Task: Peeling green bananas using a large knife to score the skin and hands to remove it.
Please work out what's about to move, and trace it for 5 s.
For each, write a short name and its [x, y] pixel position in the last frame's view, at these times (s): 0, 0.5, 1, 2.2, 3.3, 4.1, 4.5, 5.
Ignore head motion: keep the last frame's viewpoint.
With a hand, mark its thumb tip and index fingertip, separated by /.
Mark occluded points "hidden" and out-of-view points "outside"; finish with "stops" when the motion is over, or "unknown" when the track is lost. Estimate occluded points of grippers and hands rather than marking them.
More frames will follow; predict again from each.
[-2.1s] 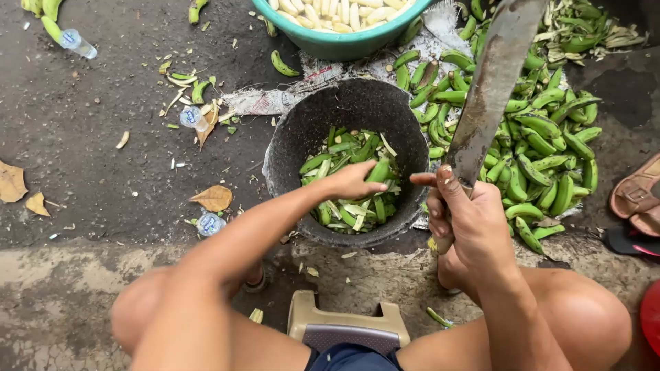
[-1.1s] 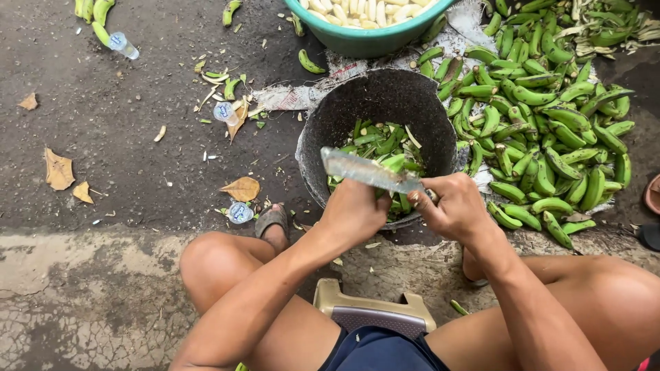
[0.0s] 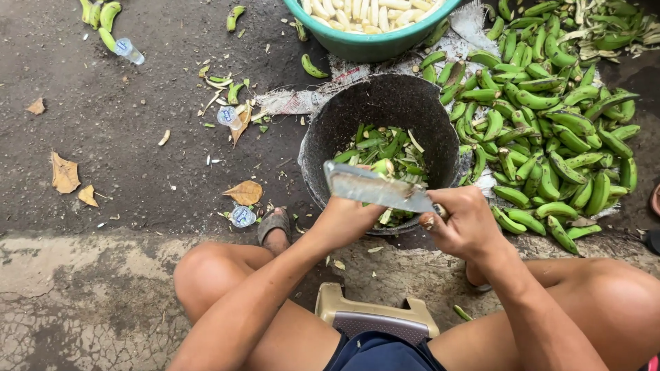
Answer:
large cleaver knife: [382, 191] [387, 165] [402, 174] [383, 183] [416, 121] [430, 91] [417, 107] [415, 135]
green banana: [381, 171] [391, 206] [343, 147] [347, 159] [403, 170] [410, 160] [394, 165] [365, 173]
left hand: [407, 205]/[397, 180] [396, 224]/[399, 207] [348, 156]/[349, 126] [330, 152]/[355, 142] [413, 180]/[400, 149] [413, 164]/[410, 138] [381, 130]/[384, 145] [332, 124]/[375, 138]
right hand: [418, 214]/[438, 228] [421, 190]/[439, 222] [440, 199]/[399, 232] [418, 206]/[390, 246] [402, 193]/[417, 195] [400, 176]/[418, 180] [399, 203]/[403, 153] [396, 200]/[393, 190]

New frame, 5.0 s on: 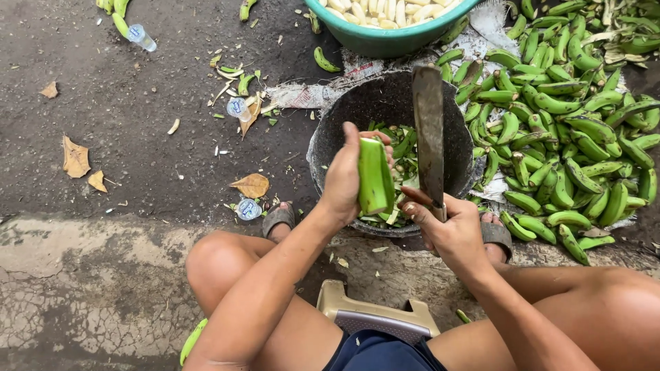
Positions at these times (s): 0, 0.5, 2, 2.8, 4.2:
large cleaver knife: [429, 139] [466, 129] [413, 201] [421, 186] [414, 119]
green banana: [374, 176] [398, 189] [377, 175] [383, 162] [397, 177]
left hand: [343, 125]/[387, 140] [374, 146]/[412, 183] [393, 180]/[389, 163] [407, 166]/[392, 137] [401, 179]/[400, 150]
right hand: [405, 205]/[403, 195] [414, 199]/[409, 192] [442, 229]/[418, 250] [458, 207]/[428, 246] [402, 182]/[418, 205]

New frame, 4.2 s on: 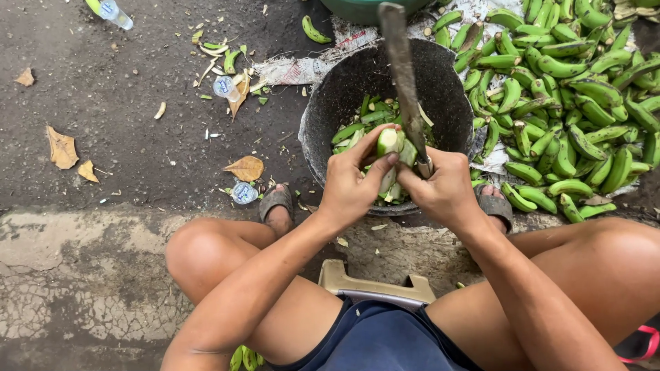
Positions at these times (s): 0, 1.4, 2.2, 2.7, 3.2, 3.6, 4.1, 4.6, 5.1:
large cleaver knife: [406, 91] [346, 198] [395, 153] [387, 165] [387, 157] [386, 146] [392, 156] [387, 165] [380, 162]
green banana: [390, 155] [360, 146] [342, 129] [332, 130] [335, 141] [333, 131] [341, 121] [330, 121] [331, 126]
left hand: [395, 157]/[392, 125] [341, 116]/[366, 126] [314, 99]/[338, 90] [352, 133]/[357, 114] [347, 144]/[360, 126] [340, 124]/[355, 100] [316, 104]/[345, 96] [347, 128]/[350, 102] [324, 125]/[350, 115]
right hand: [396, 160]/[413, 184] [382, 219]/[390, 172] [429, 186]/[388, 215] [421, 190]/[389, 221] [425, 175]/[406, 197] [420, 170]/[407, 195] [425, 185]/[393, 221] [417, 191]/[391, 226] [409, 188]/[389, 213]

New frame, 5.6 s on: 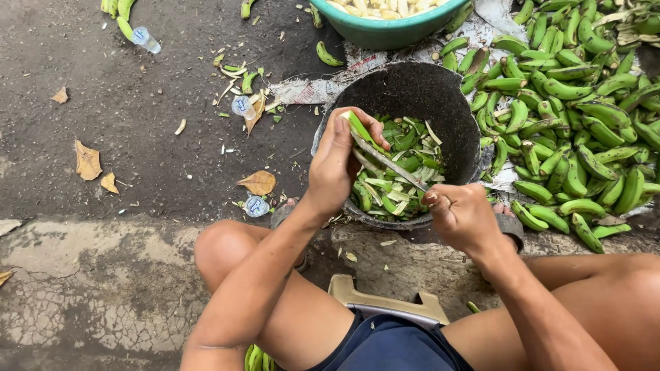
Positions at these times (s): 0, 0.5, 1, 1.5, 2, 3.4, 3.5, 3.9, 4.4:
large cleaver knife: [392, 165] [386, 167] [407, 152] [443, 103] [506, 78] [389, 187] [367, 210] [366, 201] [393, 156]
green banana: [360, 134] [359, 137] [366, 141] [409, 167] [377, 158] [361, 151] [363, 157] [383, 159] [373, 180]
left hand: [334, 122]/[366, 123] [332, 114]/[361, 119] [366, 121]/[366, 106] [419, 171]/[406, 141] [374, 134]/[390, 132] [340, 115]/[362, 127] [334, 124]/[365, 132] [370, 131]/[397, 143] [364, 140]/[393, 162]
right hand: [428, 193]/[432, 221] [422, 192]/[443, 219] [424, 198]/[409, 226] [410, 173]/[415, 172] [453, 144]/[451, 150] [418, 216]/[435, 226] [404, 234]/[428, 225] [405, 223]/[428, 221] [427, 185]/[455, 210]

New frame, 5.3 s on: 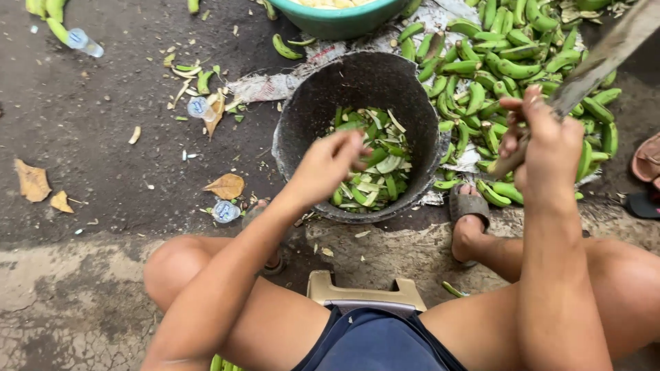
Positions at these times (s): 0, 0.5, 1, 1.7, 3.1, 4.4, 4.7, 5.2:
large cleaver knife: [598, 64] [462, 127] [501, 90] [443, 51] [396, 126] [383, 119] [362, 163] [358, 179]
green banana: hidden hidden hidden [359, 180] [368, 167] [351, 160] [345, 174] [351, 183]
left hand: [359, 138]/[368, 136] [359, 208]/[350, 175] [332, 183]/[331, 169] [370, 180]/[372, 184] [364, 167]/[351, 155] [351, 150]/[361, 154] [360, 163]/[360, 135] [370, 192]/[367, 158]
right hand: [531, 89]/[510, 107] [455, 164]/[464, 162] [471, 103]/[464, 110] [420, 99]/[414, 116] [392, 172]/[393, 193] [415, 157]/[384, 178] [394, 183]/[399, 203] [381, 194]/[412, 202]

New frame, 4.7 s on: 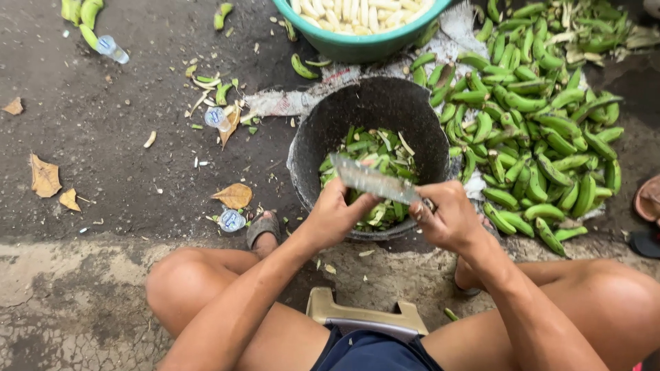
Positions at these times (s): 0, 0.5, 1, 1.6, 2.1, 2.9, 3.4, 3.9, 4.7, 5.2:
large cleaver knife: [376, 181] [372, 197] [384, 147] [378, 203] [374, 189] [368, 179] [430, 121] [404, 137] [385, 192] [380, 200]
green banana: [361, 191] [367, 200] [359, 188] [327, 173] [328, 167] [334, 167] [377, 174] [393, 186] [331, 161] [334, 168]
left hand: [377, 181]/[377, 155] [385, 210]/[383, 177] [365, 173]/[379, 168] [347, 183]/[339, 154] [336, 171]/[343, 154] [311, 147]/[338, 148] [389, 173]/[389, 148] [366, 152]/[383, 191] [331, 159]/[324, 144] [353, 174]/[336, 153]
right hand: [408, 203]/[410, 223] [395, 213]/[423, 223] [422, 177]/[396, 218] [404, 223]/[383, 262] [399, 208]/[392, 236] [407, 198]/[423, 227] [387, 199]/[389, 182] [387, 202]/[388, 175] [414, 213]/[378, 250] [407, 222]/[380, 261]

